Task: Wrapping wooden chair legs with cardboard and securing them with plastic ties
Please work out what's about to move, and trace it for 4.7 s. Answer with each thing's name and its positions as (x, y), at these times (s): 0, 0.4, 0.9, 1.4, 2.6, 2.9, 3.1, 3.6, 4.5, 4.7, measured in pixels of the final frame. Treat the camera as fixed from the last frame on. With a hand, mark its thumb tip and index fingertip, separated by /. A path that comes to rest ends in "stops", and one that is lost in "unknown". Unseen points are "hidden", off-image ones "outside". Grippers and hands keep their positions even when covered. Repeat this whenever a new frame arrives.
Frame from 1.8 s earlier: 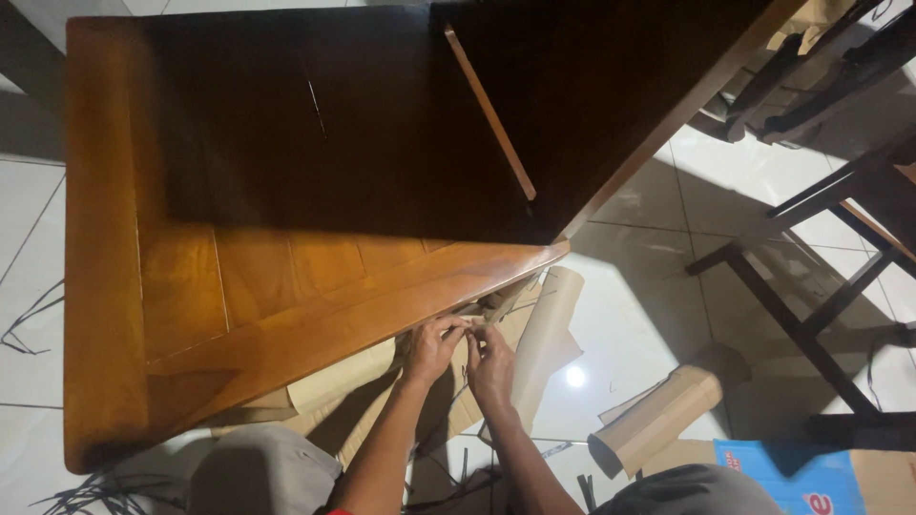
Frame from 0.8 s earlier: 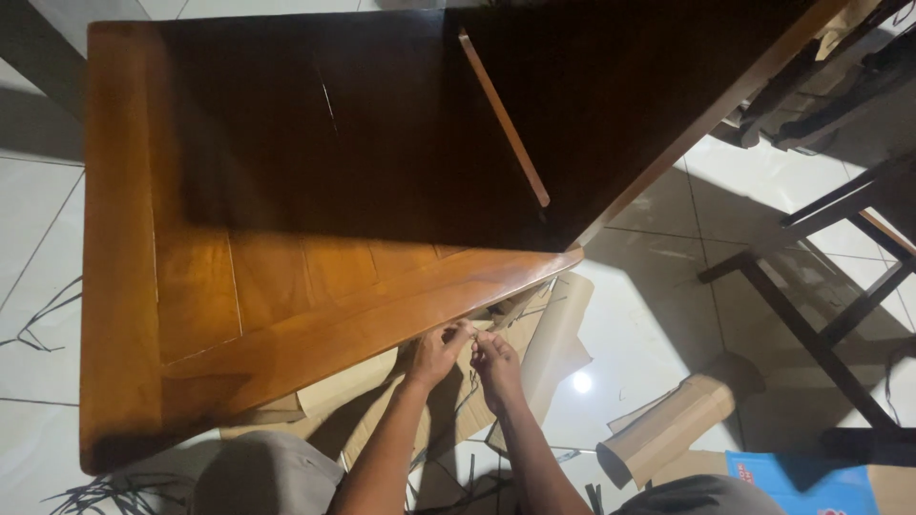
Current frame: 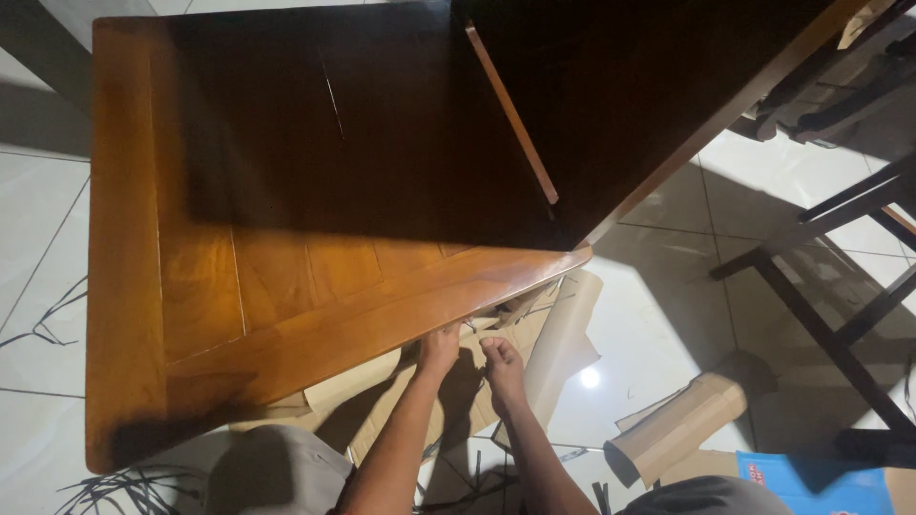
right hand: (485, 342)/(484, 346) (484, 341)/(480, 346) (486, 334)/(484, 332) (470, 331)/(467, 331) (476, 325)/(478, 325) (478, 325)/(482, 324) (477, 326)/(479, 323) (474, 329)/(473, 323) stops

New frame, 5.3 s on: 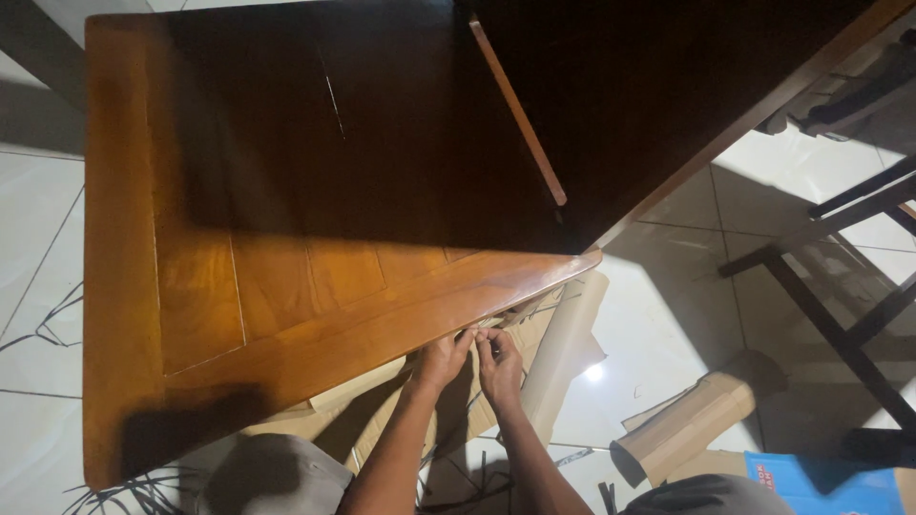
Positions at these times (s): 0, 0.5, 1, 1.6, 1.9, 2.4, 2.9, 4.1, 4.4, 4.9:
long black plastic tie: hidden hidden hidden hidden hidden hidden (450, 419) (436, 423) (453, 421) (470, 406)
left hand: (472, 335)/(459, 320) (473, 333)/(461, 321) (467, 329)/(459, 327) (466, 322)/(461, 320) (464, 319)/(456, 316) (444, 340)/(460, 320) (408, 405)/(419, 388) (434, 422)/(434, 420) (451, 434)/(450, 429) (454, 463)/(451, 459)
right hand: (478, 335)/(477, 337) (479, 333)/(477, 337) (485, 344)/(482, 351) (485, 355)/(480, 357) (469, 369)/(467, 371) (445, 399)/(448, 402) (430, 437)/(435, 436) (440, 449)/(442, 453) (460, 408)/(460, 407) (472, 385)/(476, 389)

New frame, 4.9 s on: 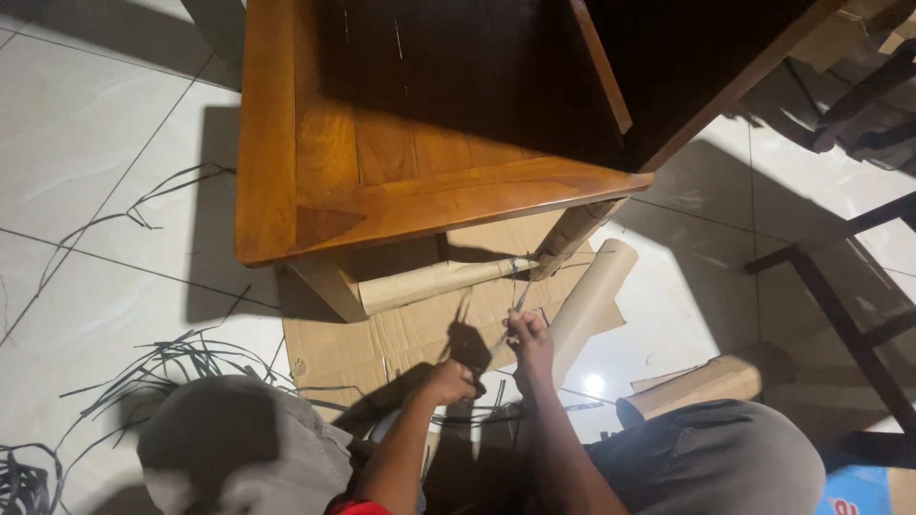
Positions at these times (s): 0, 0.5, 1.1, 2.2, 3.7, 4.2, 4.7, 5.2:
long black plastic tie: (501, 340) (484, 337) (473, 342) (487, 353) stops
left hand: (474, 396)/(472, 393) (474, 332)/(475, 318) (479, 341)/(472, 334) (488, 355)/(483, 346) (472, 336)/(473, 337) (482, 351)/(476, 344) stops
right hand: (512, 312)/(513, 318) (485, 339)/(485, 346) (485, 345)/(483, 346) (494, 337)/(489, 339) (489, 338)/(487, 342) (493, 340)/(490, 340) (486, 342)/(487, 335) (484, 341)/(482, 341)

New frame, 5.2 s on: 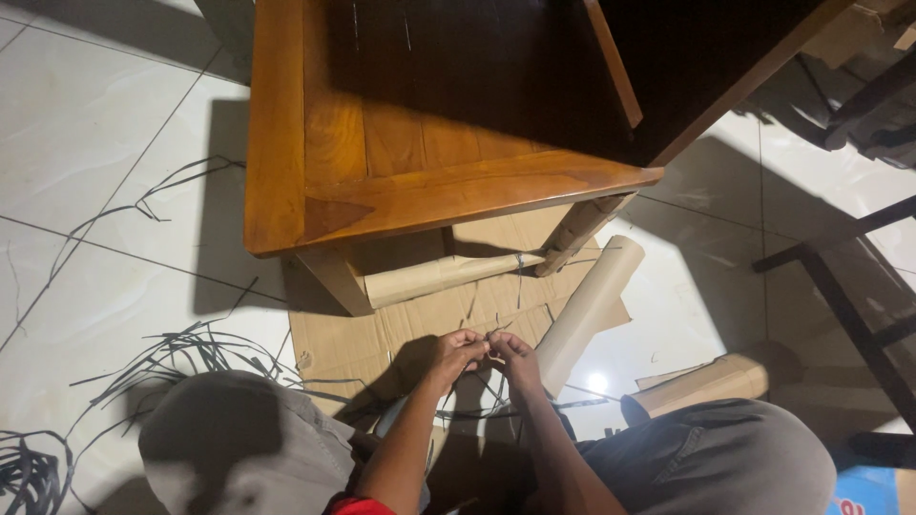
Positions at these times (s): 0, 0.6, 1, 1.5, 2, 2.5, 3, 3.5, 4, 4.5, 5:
long black plastic tie: (488, 343) (486, 339) (487, 335) (485, 334) (484, 340) (521, 351) (542, 339) (502, 305) (486, 320) (482, 294) (477, 296)
left hand: (489, 345)/(484, 342) (476, 329)/(474, 329) (486, 333)/(481, 330) (482, 330)/(482, 332) (449, 315)/(446, 315) (453, 341)/(452, 347) (441, 365)/(440, 365) (472, 290)/(473, 280) (473, 277)/(474, 257) (462, 274)/(468, 256) (470, 280)/(468, 275)
right hand: (489, 336)/(487, 337) (492, 335)/(491, 341) (493, 332)/(491, 339) (489, 334)/(490, 339) (517, 335)/(516, 331) (570, 310)/(567, 317) (601, 281)/(600, 282) (506, 310)/(506, 301) (491, 323)/(491, 318) (489, 293)/(489, 288) (478, 284)/(479, 275)

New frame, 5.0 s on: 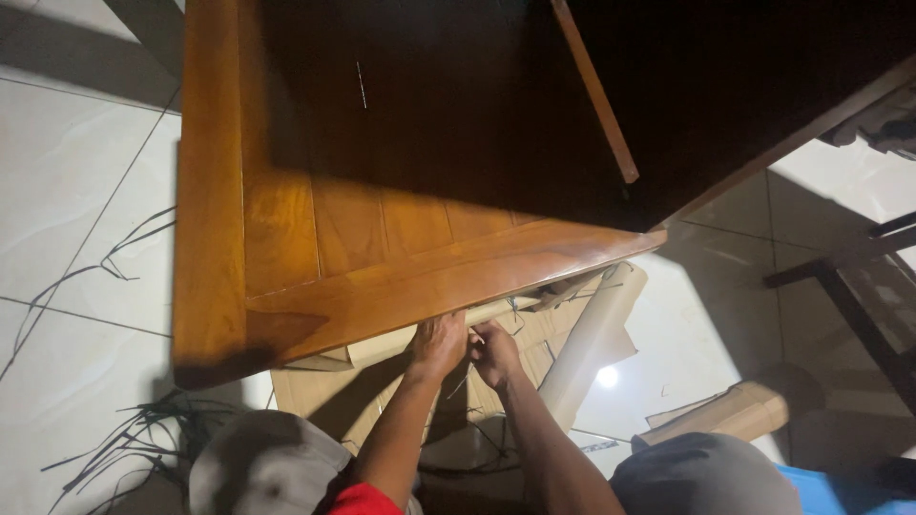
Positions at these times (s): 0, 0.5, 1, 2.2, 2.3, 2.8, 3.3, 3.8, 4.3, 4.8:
long black plastic tie: (471, 340) (477, 335) (479, 330) (472, 304) (472, 301) (474, 312) (482, 329) (477, 327) (473, 323) (473, 318)
left hand: (463, 324)/(460, 318) (473, 303)/(470, 317) (478, 305)/(467, 292) (469, 302)/(465, 306) (467, 300)/(464, 304) (471, 303)/(468, 307) (470, 303)/(468, 316) (465, 308)/(462, 306) (463, 315)/(463, 305) (468, 306)/(469, 302)
right hand: (472, 326)/(473, 315) (476, 332)/(484, 325) (475, 333)/(485, 329) (475, 307)/(474, 309) (477, 298)/(479, 302) (491, 276)/(483, 282) (498, 321)/(489, 327) (466, 336)/(469, 318) (472, 332)/(468, 337) (483, 340)/(478, 333)

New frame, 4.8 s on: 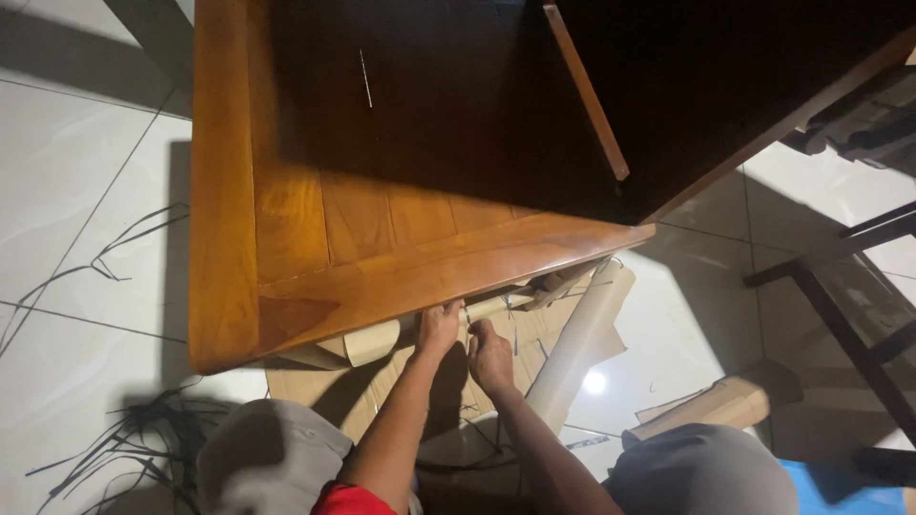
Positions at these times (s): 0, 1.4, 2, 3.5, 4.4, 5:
right hand: (477, 340)/(472, 333) (472, 333)/(475, 332) (471, 334)/(471, 337) (477, 318)/(487, 321) (471, 326)/(468, 328) (474, 322)/(472, 322)

